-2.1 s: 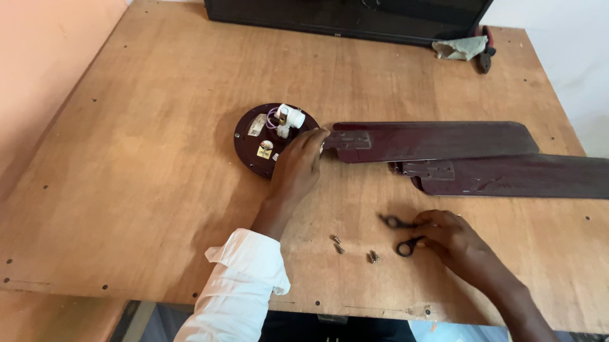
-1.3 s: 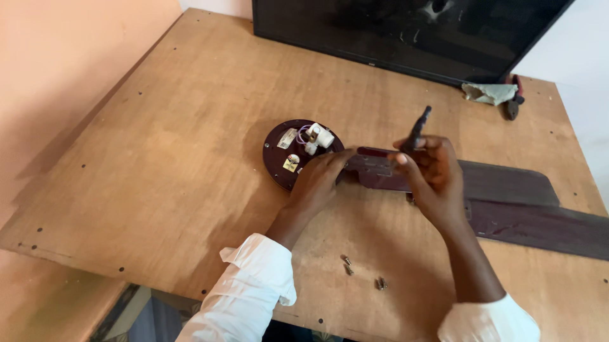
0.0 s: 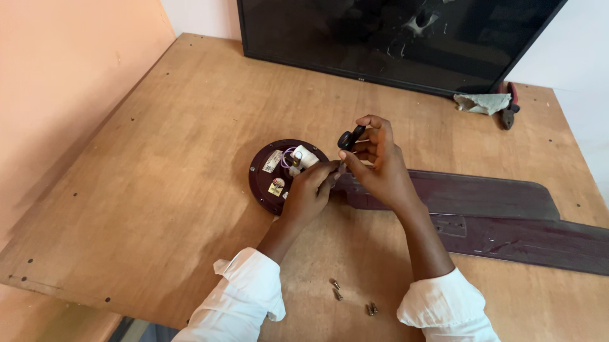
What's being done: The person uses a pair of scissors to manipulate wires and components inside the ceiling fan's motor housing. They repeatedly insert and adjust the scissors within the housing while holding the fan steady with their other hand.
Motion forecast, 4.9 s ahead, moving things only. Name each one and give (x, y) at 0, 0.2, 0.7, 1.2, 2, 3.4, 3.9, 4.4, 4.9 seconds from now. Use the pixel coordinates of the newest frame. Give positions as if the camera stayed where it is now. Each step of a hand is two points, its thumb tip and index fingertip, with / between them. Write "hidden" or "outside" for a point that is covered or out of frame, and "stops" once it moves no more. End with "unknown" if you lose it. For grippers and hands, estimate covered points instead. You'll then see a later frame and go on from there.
black-handled scissors: (346, 152) (346, 152) (350, 149) (349, 150) (343, 161) (346, 160) (355, 166) (351, 165) (340, 162)
left hand: (331, 176)/(338, 163) (331, 177)/(338, 163) (333, 178)/(339, 163) (335, 177)/(339, 165) (332, 176)/(340, 164) (324, 191)/(342, 171) (324, 194)/(343, 175) (324, 191)/(340, 176) (322, 188)/(338, 168)
right hand: (344, 154)/(362, 120) (343, 155)/(360, 122) (347, 155)/(358, 122) (348, 158)/(347, 131) (356, 143)/(359, 130) (347, 157)/(353, 146) (357, 147)/(359, 143) (360, 150)/(363, 145) (352, 152)/(358, 148)

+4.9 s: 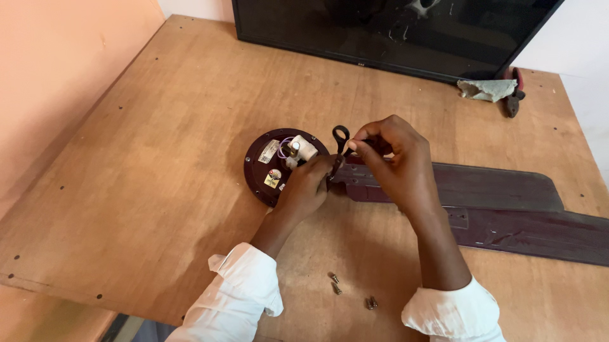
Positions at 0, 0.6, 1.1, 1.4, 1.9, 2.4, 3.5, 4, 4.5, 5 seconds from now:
black-handled scissors: (341, 154) (346, 157) (353, 161) (353, 156) (346, 153) (345, 161) (356, 160) (355, 150) (353, 157) (355, 156)
left hand: (322, 180)/(338, 159) (323, 185)/(342, 163) (324, 187)/(344, 162) (321, 183)/(339, 165) (322, 181)/(341, 156) (323, 184)/(342, 160) (337, 171)/(339, 163) stops
right hand: (353, 142)/(360, 139) (347, 158)/(350, 144) (348, 150)/(350, 137) (360, 149)/(361, 140) (348, 160)/(346, 144) (348, 164)/(348, 155) (357, 156)/(356, 146) (360, 153)/(351, 141) (359, 151)/(355, 139) (360, 147)/(356, 136)

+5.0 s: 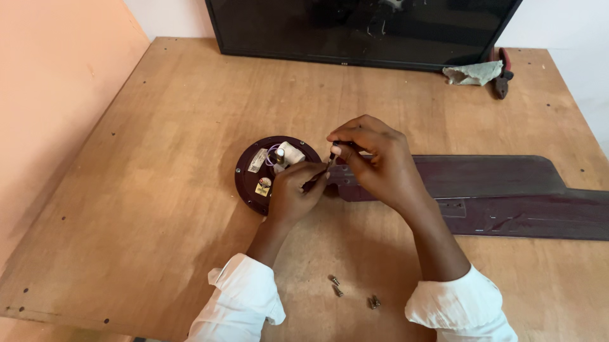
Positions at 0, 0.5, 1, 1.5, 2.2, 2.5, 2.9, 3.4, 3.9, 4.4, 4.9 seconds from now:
left hand: (327, 174)/(326, 165) (325, 174)/(327, 166) (319, 176)/(326, 166) (317, 178)/(328, 168) (314, 176)/(322, 168) (313, 178)/(324, 163) (314, 178)/(324, 165) (317, 185)/(325, 177) (320, 179)/(329, 165) stops
right hand: (337, 148)/(331, 137) (336, 148)/(332, 139) (332, 153)/(329, 141) (336, 151)/(338, 141) (339, 148)/(343, 139) (333, 155)/(333, 143) (334, 159)/(325, 145) (318, 167)/(323, 157) (330, 155)/(323, 143) (343, 148)/(332, 139) (338, 151)/(329, 141)

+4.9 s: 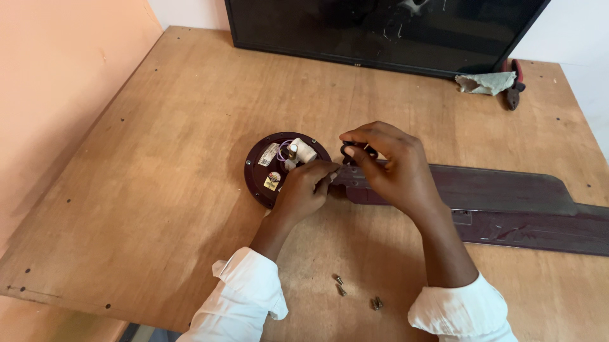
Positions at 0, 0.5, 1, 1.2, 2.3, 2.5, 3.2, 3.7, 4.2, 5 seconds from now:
black-handled scissors: (347, 159) (347, 159) (348, 163) (346, 160) (332, 156) (334, 166) (343, 159) (336, 155) (340, 157) (335, 151)
right hand: (353, 149)/(345, 139) (348, 147)/(345, 136) (349, 149)/(353, 138) (347, 148)/(353, 137) (341, 159)/(335, 144) (331, 169)/(333, 156) (347, 147)/(348, 145) (342, 154)/(340, 138) (334, 158)/(340, 148) (341, 154)/(335, 141)

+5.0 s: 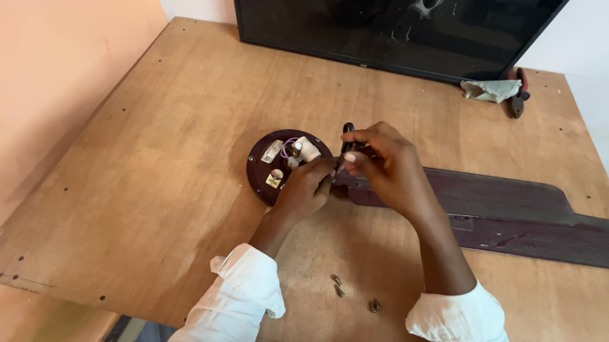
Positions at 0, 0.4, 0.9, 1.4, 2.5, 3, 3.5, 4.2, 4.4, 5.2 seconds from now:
black-handled scissors: (344, 152) (345, 157) (355, 155) (348, 161) (358, 149) (355, 152) (375, 186) (392, 245) (386, 248) (383, 242)
left hand: (328, 177)/(340, 161) (331, 180)/(341, 167) (330, 178)/(342, 167) (328, 179)/(339, 168) (327, 178)/(340, 159) (327, 174)/(339, 154) (329, 176)/(339, 160) (337, 180)/(339, 169) (337, 179)/(336, 174) (333, 181)/(333, 174)
right hand: (350, 155)/(344, 142) (340, 160)/(346, 147) (359, 144)/(354, 135) (346, 157)/(361, 151) (353, 149)/(366, 165) (355, 142)/(388, 159) (385, 176)/(419, 197) (427, 257)/(439, 286) (425, 262)/(424, 282) (424, 258)/(424, 263)

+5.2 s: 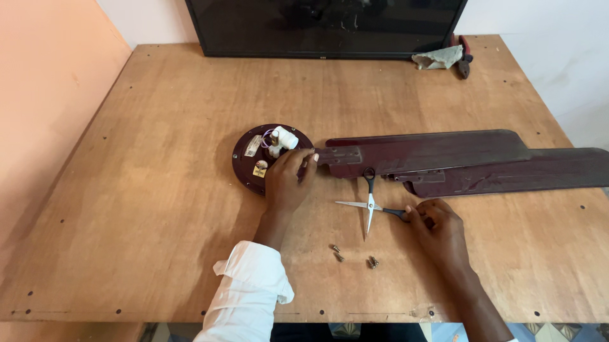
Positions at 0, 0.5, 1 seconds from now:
right hand: (409, 210)/(411, 216) (410, 213)/(413, 211) (395, 219)/(393, 215)

